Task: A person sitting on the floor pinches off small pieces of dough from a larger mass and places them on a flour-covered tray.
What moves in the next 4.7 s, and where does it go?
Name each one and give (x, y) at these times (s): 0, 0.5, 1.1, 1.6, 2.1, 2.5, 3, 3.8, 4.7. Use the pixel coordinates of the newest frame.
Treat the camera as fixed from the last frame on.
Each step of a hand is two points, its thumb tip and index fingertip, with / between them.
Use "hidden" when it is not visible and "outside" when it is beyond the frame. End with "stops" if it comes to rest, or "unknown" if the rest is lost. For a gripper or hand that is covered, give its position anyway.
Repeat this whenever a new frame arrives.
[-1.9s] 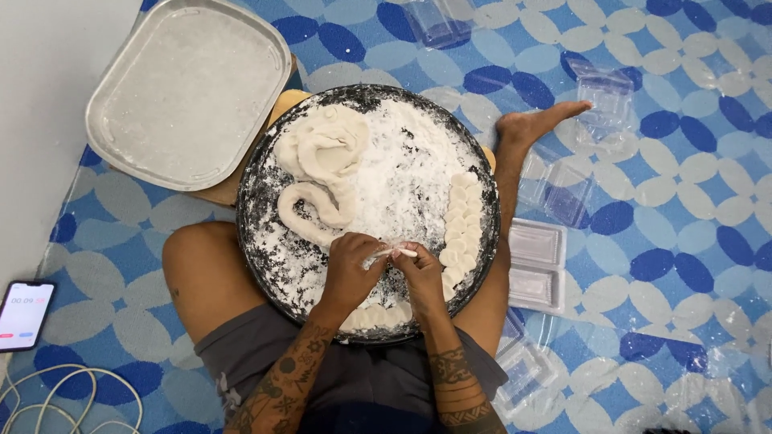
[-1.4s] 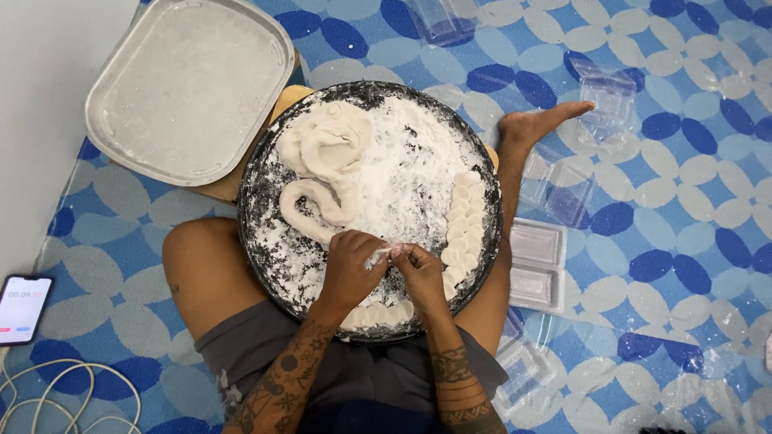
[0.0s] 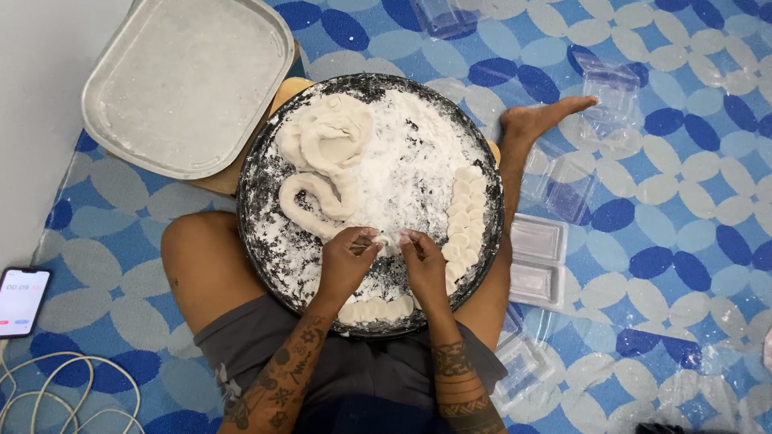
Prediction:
small dough piece: (391, 241) (386, 243) (406, 234) (392, 237) (370, 236) hidden hidden (383, 232) (376, 147)
left hand: (379, 245)/(374, 232) (380, 247)/(383, 241) (368, 229)/(372, 211) (390, 241)/(388, 235) (347, 206)/(356, 185) (357, 218)/(374, 188) (431, 287)/(421, 236) (377, 242)/(380, 224) (367, 148)/(366, 147)
right hand: (402, 246)/(400, 236) (391, 246)/(385, 242) (412, 238)/(406, 230) (406, 235)/(398, 230) (383, 246)/(367, 232) (403, 238)/(372, 211) (477, 210)/(446, 183) (389, 237)/(388, 228) (381, 153)/(383, 150)

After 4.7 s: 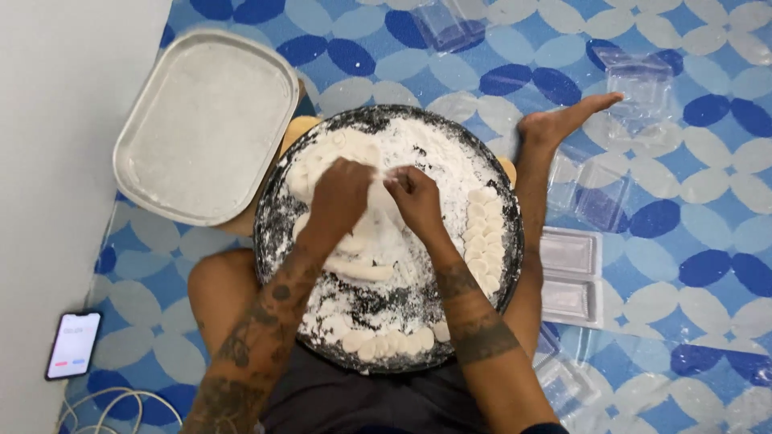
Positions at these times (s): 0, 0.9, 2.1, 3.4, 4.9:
small dough piece: (381, 177) (391, 167) (413, 273) hidden (377, 173)
left hand: (371, 179)/(371, 178) (356, 172)/(351, 146) (405, 280)/(404, 272) (413, 297)/(413, 240) (375, 186)/(373, 173)
right hand: (386, 182)/(389, 179) (390, 169)/(386, 161) (413, 277)/(417, 267) (436, 307)/(411, 258) (378, 175)/(385, 174)

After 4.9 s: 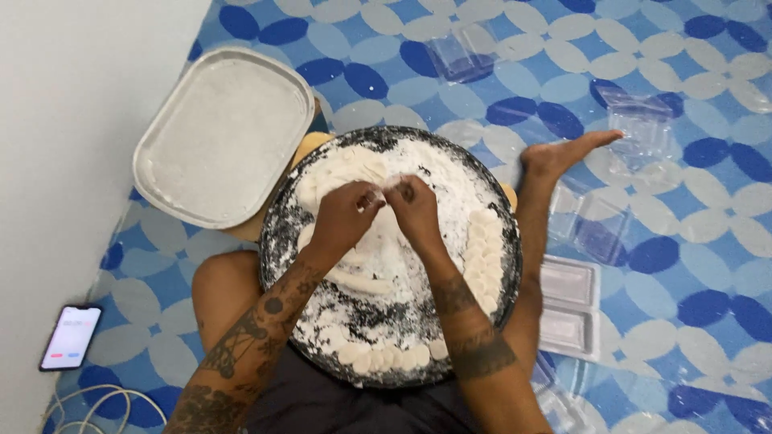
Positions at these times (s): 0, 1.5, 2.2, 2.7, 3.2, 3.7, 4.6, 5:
small dough piece: (384, 190) (370, 154) (400, 215) (427, 270) (419, 284) (416, 274) (411, 257) (408, 265)
left hand: (381, 203)/(381, 191) (359, 148)/(365, 148) (384, 158)/(384, 160) (420, 273)/(423, 268) (412, 260)/(411, 247) (410, 285)/(415, 250) (411, 273)/(406, 253) (400, 265)/(405, 261)
right hand: (385, 193)/(391, 192) (373, 161)/(370, 155) (407, 249)/(405, 245) (431, 272)/(430, 268) (427, 291)/(417, 276) (490, 271)/(455, 249) (416, 259)/(413, 248) (411, 265)/(410, 260)

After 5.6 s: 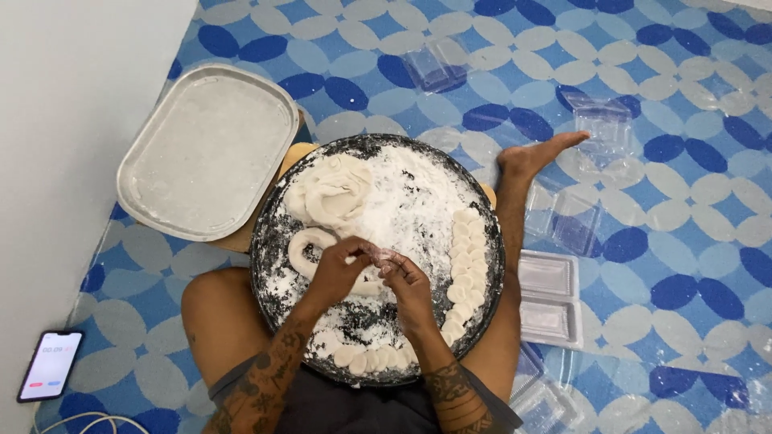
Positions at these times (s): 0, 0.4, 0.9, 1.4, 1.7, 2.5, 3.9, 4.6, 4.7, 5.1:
left hand: (374, 252)/(377, 248) (338, 150)/(339, 151) (348, 149)/(342, 147) (355, 162)/(343, 161) (353, 162)/(348, 158) (330, 221)/(327, 216) (349, 153)/(348, 151) (351, 180)/(348, 176) (348, 202)/(346, 204) (353, 309)/(363, 286)
right hand: (384, 267)/(383, 255) (384, 270)/(382, 257) (386, 274)/(382, 266) (387, 273)/(386, 272) (379, 281)/(381, 272) (364, 297)/(368, 281) (373, 298)/(373, 281) (361, 305)/(371, 279) (360, 306)/(368, 277) (365, 306)/(364, 287)

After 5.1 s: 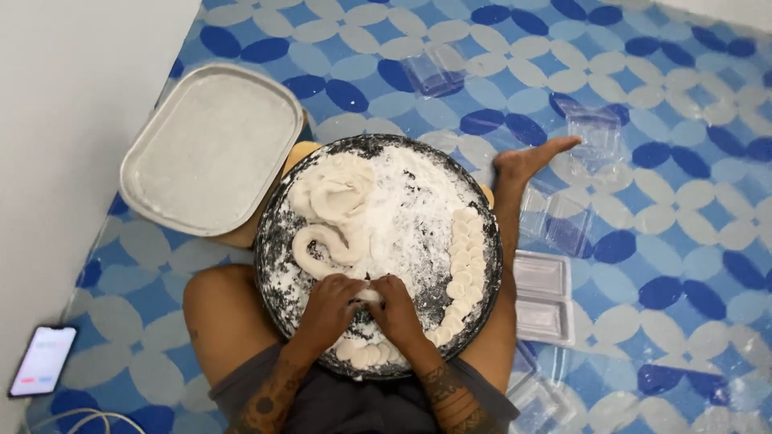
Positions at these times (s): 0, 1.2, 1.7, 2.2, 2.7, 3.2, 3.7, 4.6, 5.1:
left hand: (355, 307)/(364, 284) (378, 303)/(378, 297) (386, 302)/(384, 296) (384, 300)/(390, 300) (389, 289)/(386, 275) (398, 295)/(397, 278) (390, 281)/(395, 287) (402, 280)/(400, 286) (389, 280)/(388, 285)
right hand: (367, 304)/(366, 286) (392, 288)/(384, 297) (406, 281)/(398, 289) (396, 297)/(391, 300) (391, 283)/(383, 283) (404, 285)/(401, 277) (400, 281)/(397, 273) (411, 267)/(402, 275) (395, 282)/(394, 276)

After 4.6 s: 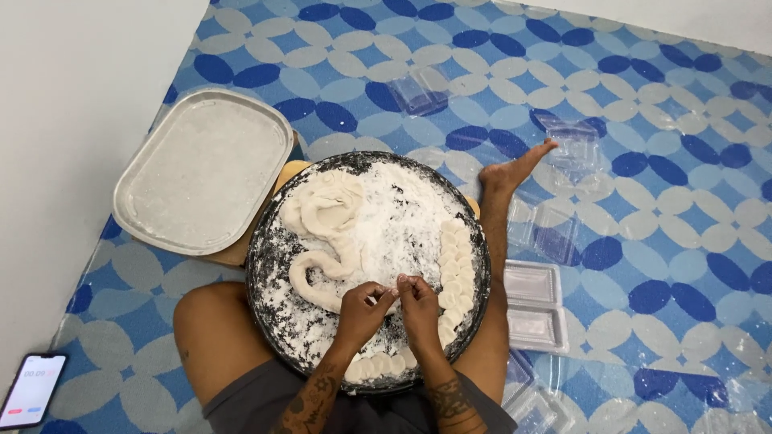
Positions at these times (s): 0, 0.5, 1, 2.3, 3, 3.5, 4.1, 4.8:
left hand: (395, 291)/(393, 297) (382, 292)/(382, 297) (382, 294)/(371, 287) (371, 286)/(385, 294) (377, 290)/(381, 305) (389, 301)/(388, 289) (390, 291)/(395, 301) (392, 285)/(388, 292)
right hand: (403, 277)/(394, 286) (388, 293)/(387, 288) (386, 299)/(383, 288) (384, 305)/(386, 293) (385, 306)/(387, 297) (392, 298)/(389, 297) (391, 302)/(394, 280) (404, 292)/(402, 284)

